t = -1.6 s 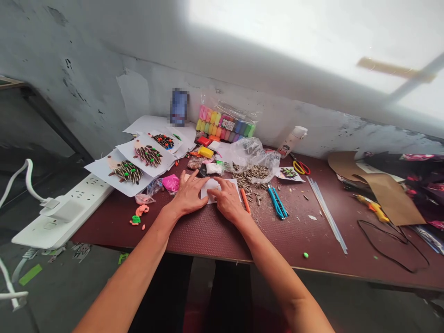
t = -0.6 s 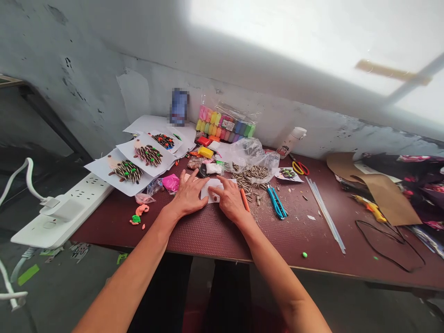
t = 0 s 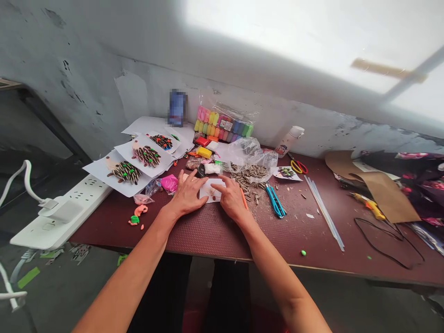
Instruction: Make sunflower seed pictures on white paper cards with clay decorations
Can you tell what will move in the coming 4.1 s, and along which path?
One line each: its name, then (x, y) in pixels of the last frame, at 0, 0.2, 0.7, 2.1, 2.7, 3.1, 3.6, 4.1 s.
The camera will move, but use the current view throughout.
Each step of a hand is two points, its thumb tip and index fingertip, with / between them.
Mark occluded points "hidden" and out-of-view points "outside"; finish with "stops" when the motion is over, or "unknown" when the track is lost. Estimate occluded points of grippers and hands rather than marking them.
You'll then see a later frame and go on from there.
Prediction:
right hand: (219, 191)/(209, 186) (215, 194)/(206, 192) (220, 194)/(210, 188) (220, 196)/(210, 191) (222, 194)/(212, 191) (221, 194)/(212, 195) (222, 193)/(213, 194) (225, 194)/(215, 192)

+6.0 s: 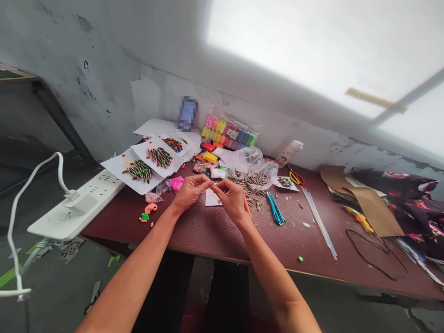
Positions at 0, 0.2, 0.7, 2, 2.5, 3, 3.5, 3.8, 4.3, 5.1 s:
lump of peach clay: (206, 183) (201, 187) (202, 188) (193, 180) hidden hidden hidden hidden hidden hidden
left hand: (215, 181)/(211, 188) (206, 172)/(202, 182) (210, 177)/(206, 183) (218, 196)/(213, 197) (209, 195)/(213, 195) (211, 193)/(212, 196) (210, 199)/(215, 192) stops
right hand: (210, 184)/(214, 192) (196, 202)/(204, 213) (213, 199)/(211, 201) (217, 196)/(219, 201) (222, 197)/(219, 199) (223, 195)/(217, 194) (222, 199)/(216, 201) stops

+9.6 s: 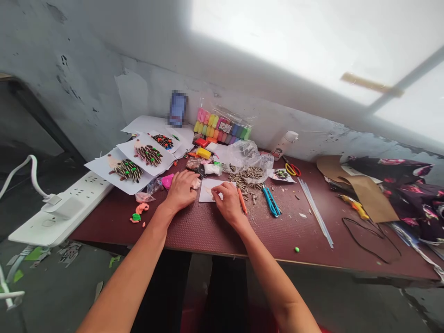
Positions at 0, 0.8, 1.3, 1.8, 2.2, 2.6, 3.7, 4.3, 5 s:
lump of peach clay: (196, 183) (202, 178) (205, 183) (205, 184) (204, 184) (198, 181) (185, 174) stops
left hand: (191, 187)/(199, 176) (205, 174)/(206, 182) (211, 179)/(201, 190) (210, 180)/(206, 186) (211, 181)/(205, 188) (199, 178)/(201, 178) (201, 195)/(211, 181) stops
right hand: (213, 190)/(210, 192) (212, 174)/(209, 175) (210, 178)/(208, 180) (212, 176)/(210, 180) (210, 178)/(209, 182) (221, 180)/(219, 183) (219, 194)/(213, 193) stops

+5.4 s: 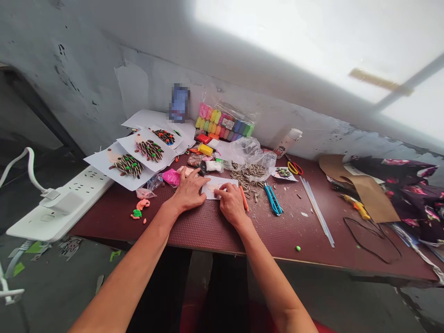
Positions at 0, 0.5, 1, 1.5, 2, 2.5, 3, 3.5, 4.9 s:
right hand: (223, 194)/(212, 196) (223, 192)/(214, 193) (224, 192)/(214, 189) (225, 191)/(216, 187) (222, 192)/(214, 188) (223, 192)/(213, 189) (224, 192)/(215, 191) (222, 194)/(213, 193) (222, 193)/(216, 190)

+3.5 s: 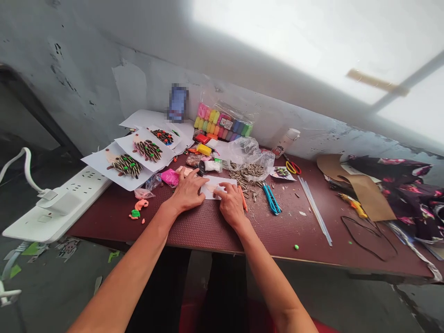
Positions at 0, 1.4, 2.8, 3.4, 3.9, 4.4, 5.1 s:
left hand: (201, 192)/(211, 181) (201, 192)/(211, 181) (201, 192)/(210, 180) (201, 193)/(210, 179) (195, 178)/(203, 172) (205, 175)/(207, 177) (203, 175)/(204, 176)
right hand: (221, 194)/(212, 193) (221, 192)/(215, 189) (221, 196)/(210, 189) (223, 191)/(211, 183) (231, 180)/(221, 172) (234, 179)/(225, 173) (228, 178)/(224, 174)

